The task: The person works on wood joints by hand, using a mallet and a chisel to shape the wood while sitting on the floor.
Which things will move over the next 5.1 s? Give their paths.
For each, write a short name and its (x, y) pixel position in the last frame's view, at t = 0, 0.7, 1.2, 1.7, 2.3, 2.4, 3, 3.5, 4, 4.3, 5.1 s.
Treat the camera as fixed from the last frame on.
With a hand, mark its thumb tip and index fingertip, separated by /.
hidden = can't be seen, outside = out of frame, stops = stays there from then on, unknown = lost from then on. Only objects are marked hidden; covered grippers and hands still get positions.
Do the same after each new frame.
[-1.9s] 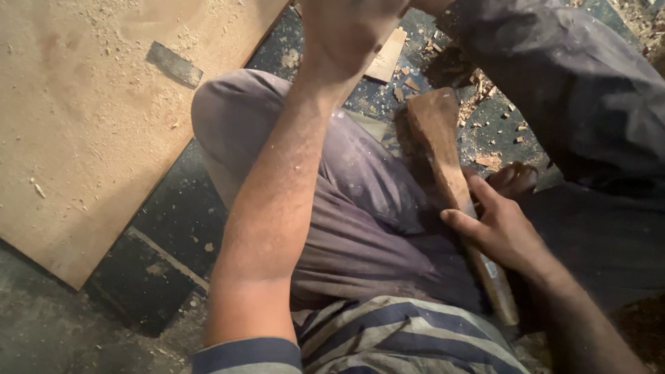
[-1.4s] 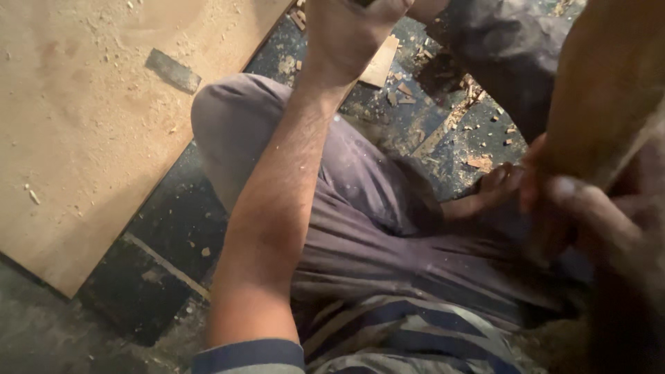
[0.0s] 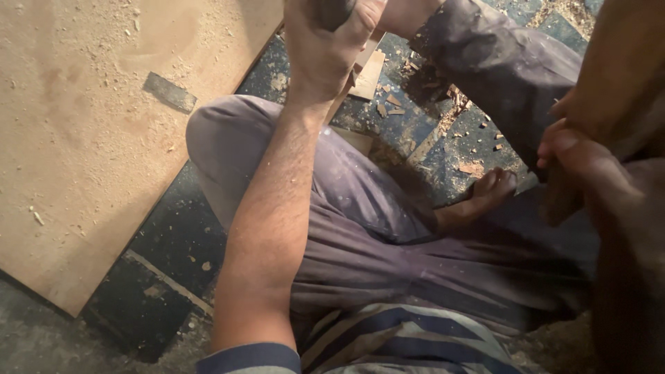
wooden mallet: (618, 93) (634, 143) (628, 105) (619, 60) (620, 62) (630, 60) (645, 64) outside (568, 54) (600, 62) (638, 55)
wooden-handled chisel: (332, 15) (350, 19) (350, 21) (328, 9) (321, 0) (329, 4) (342, 13) (344, 13) (338, 20) (303, 1) (339, 9)
left hand: outside/(365, 8) (394, 9)/outside (392, 16)/(377, 9) outside outside outside outside/(374, 2) outside/(373, 3) outside outside outside/(368, 13)
right hand: (561, 137)/(559, 107) (571, 114)/(603, 56) (502, 100)/outside (541, 103)/(580, 56) (552, 114)/(566, 103) (559, 114)/(568, 116) (579, 100)/(604, 60) (468, 81)/outside (509, 91)/outside (541, 94)/(619, 1) (553, 88)/(576, 85)

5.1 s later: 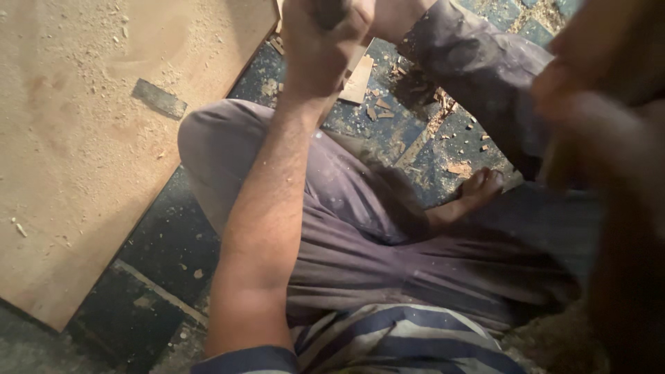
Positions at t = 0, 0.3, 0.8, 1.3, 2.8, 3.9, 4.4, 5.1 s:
wooden mallet: (608, 57) (639, 101) (594, 58) (625, 54) (556, 44) (394, 20) outside outside
wooden-handled chisel: (329, 16) (333, 23) (327, 24) (311, 12) (296, 8) (315, 41) (303, 18) (313, 37)
left hand: outside/(357, 20) (371, 2)/(363, 18) (363, 6)/(347, 11) outside outside (359, 18)/(348, 17) (341, 0)/(328, 2) (345, 18)/(331, 27)
right hand: (533, 89)/(553, 86) (482, 84)/(499, 28) (528, 94)/(613, 3) (547, 96)/(564, 75) (513, 91)/outside (434, 68)/outside (528, 35)/outside (447, 42)/outside

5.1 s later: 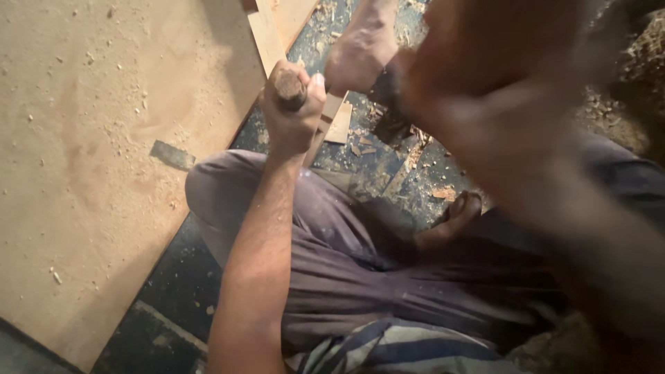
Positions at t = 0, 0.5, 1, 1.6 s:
wooden mallet: (483, 57) (406, 60) (341, 80) (341, 90)
wooden-handled chisel: (292, 100) (257, 90) (281, 111) hidden
left hand: (317, 82)/(306, 91) (275, 66)/(268, 74) (308, 99)/(292, 87) (313, 101)/(302, 82)
right hand: (388, 103)/(407, 24) (413, 126)/(454, 6) (381, 111)/(348, 46) (384, 107)/(355, 46)

